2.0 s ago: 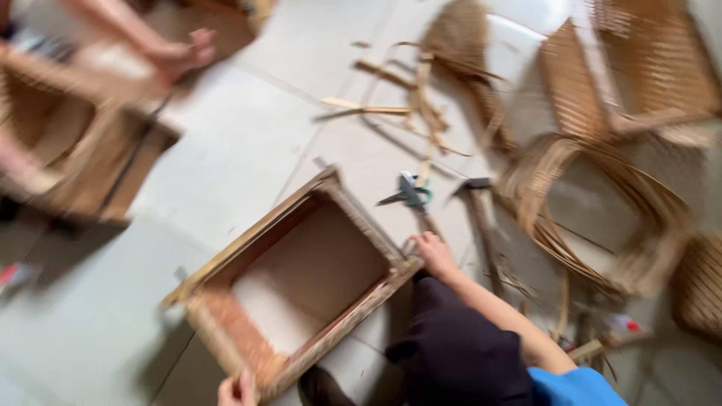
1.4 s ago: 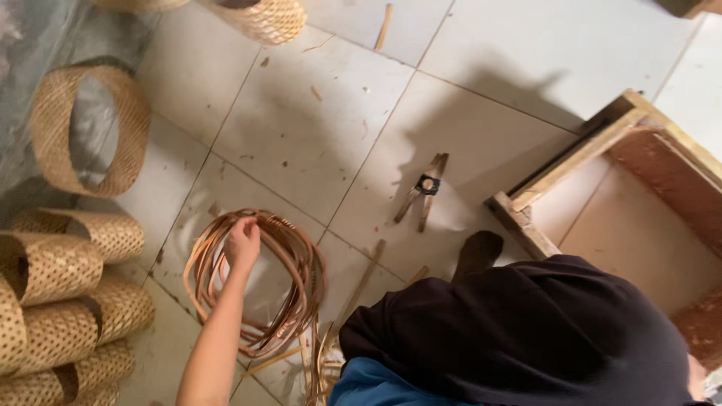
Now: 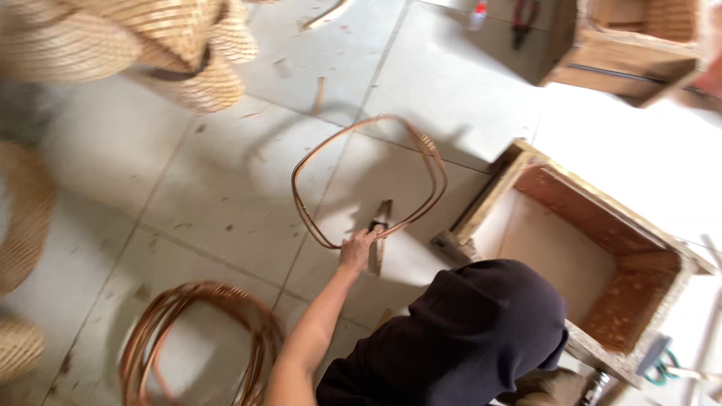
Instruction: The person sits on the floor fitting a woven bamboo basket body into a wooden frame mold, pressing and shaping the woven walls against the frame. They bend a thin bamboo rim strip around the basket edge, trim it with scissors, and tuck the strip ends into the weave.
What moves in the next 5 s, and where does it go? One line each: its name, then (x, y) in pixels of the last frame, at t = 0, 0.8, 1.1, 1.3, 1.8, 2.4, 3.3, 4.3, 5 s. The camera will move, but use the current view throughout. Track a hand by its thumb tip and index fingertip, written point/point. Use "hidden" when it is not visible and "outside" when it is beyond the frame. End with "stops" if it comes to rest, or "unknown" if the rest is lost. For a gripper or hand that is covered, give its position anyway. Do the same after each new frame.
thin bamboo rim hoop: (370, 183) (590, 273) (579, 258) (571, 255) (552, 258) (553, 261) (557, 266) (551, 259) (564, 263)
thin bamboo rim hoop: (365, 185) (358, 198) stops
left hand: (366, 239)/(375, 229) (490, 267)/(490, 262) (476, 263)/(477, 256) (472, 284)/(478, 256) (469, 289)/(466, 265) (467, 290)/(464, 267) (471, 293)/(469, 270) (474, 293)/(469, 268) (499, 221)/(495, 213)
right hand: (672, 361)/(663, 343) (656, 367)/(670, 361) (618, 338)/(664, 336) (611, 338)/(657, 328) (597, 362)/(636, 347) (594, 368)/(635, 352) (577, 383)/(593, 375) (587, 381)/(591, 393) (614, 229)/(612, 214)

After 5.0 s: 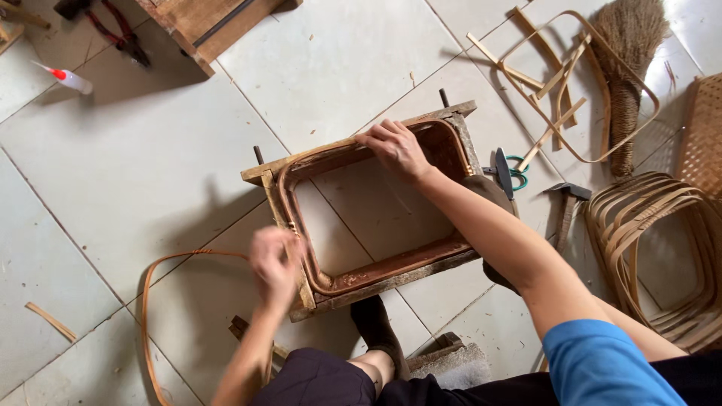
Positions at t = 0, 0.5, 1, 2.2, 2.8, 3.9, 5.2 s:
left hand: (300, 242)/(290, 243) (285, 201)/(267, 204) (368, 164)/(363, 154) (371, 161)/(366, 156) (368, 165)/(363, 160) (394, 152)/(365, 136) (279, 246)/(272, 229)
right hand: (373, 145)/(358, 137) (382, 166)/(365, 154) (443, 138)/(442, 98) (485, 254)/(474, 237) (460, 157)/(457, 122) (389, 272)/(392, 263) (470, 178)/(474, 170)

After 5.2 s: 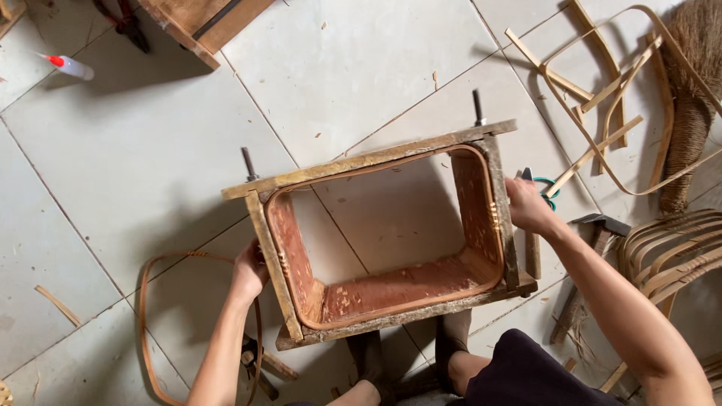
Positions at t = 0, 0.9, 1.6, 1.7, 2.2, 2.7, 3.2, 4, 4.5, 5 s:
rectangular wooden frame mold: (384, 235) (369, 211) (361, 228) stops
thin bamboo rim hoop: (384, 235) (361, 207) (364, 218) stops
thin bamboo rim hoop: (201, 327) (201, 327) (197, 319) (200, 318) (273, 224) (393, 194) (379, 212) (366, 216) (363, 214) (369, 229)
left hand: (274, 255)/(269, 237) (260, 247)/(255, 233) (250, 349)/(243, 346) (257, 355)/(253, 351) (276, 347)/(276, 335) (281, 279)/(241, 268) (320, 289)/(313, 279) (335, 313)/(310, 297) stops
right hand: (488, 201)/(495, 192) (494, 199)/(486, 177) (472, 201)/(463, 200) (462, 207)/(453, 204) (445, 207)/(437, 180) (508, 244)/(499, 241) (423, 286)/(419, 275) (483, 229)/(498, 188) (489, 231)/(492, 195) (477, 274)/(479, 238)

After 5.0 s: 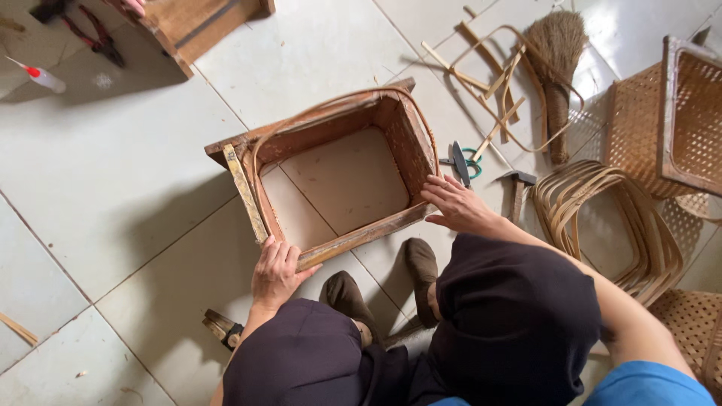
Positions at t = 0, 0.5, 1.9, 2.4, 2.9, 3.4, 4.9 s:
left hand: (319, 266)/(295, 254) (321, 263)/(295, 251) (324, 263)/(298, 251) (319, 267)/(296, 258) (324, 269)/(297, 254) (253, 179)/(238, 180) (348, 136)/(334, 133)
right hand: (428, 217)/(425, 188) (429, 179)/(424, 147) (433, 200)/(432, 202) (431, 219)/(427, 208) (362, 104)/(347, 92) (333, 118)/(329, 114) (411, 128)/(406, 93)

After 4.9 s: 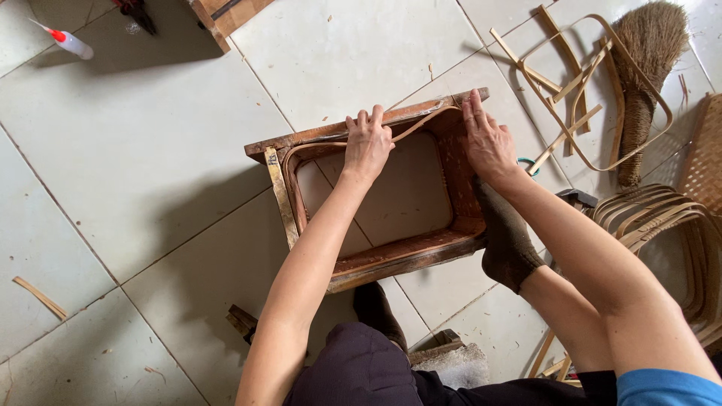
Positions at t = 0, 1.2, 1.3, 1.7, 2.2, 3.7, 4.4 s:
left hand: (394, 142)/(379, 138) (393, 135)/(384, 140) (392, 134)/(383, 141) (392, 142)/(379, 138) (389, 143)/(378, 137) (384, 149)/(379, 111) (393, 143)/(371, 120)
right hand: (465, 137)/(467, 97) (475, 166)/(483, 119) (474, 164)/(482, 119) (469, 164)/(478, 121) (537, 227)/(534, 200) (434, 196)/(422, 182) (388, 270)/(382, 258)

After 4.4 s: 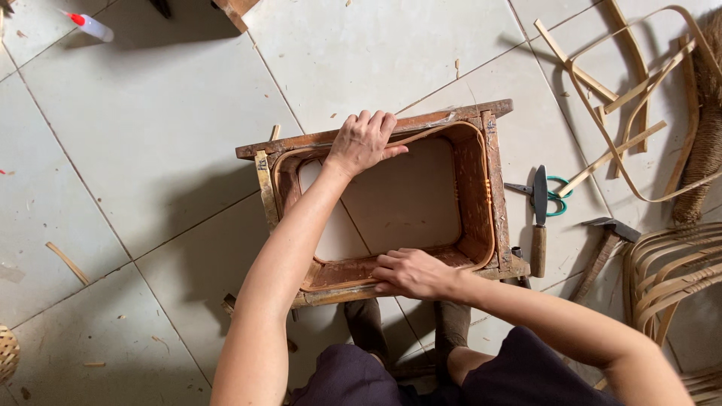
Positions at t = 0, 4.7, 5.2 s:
thin bamboo rim hoop: (384, 209) (401, 111) (401, 111)
left hand: (405, 151)/(382, 123) outside outside

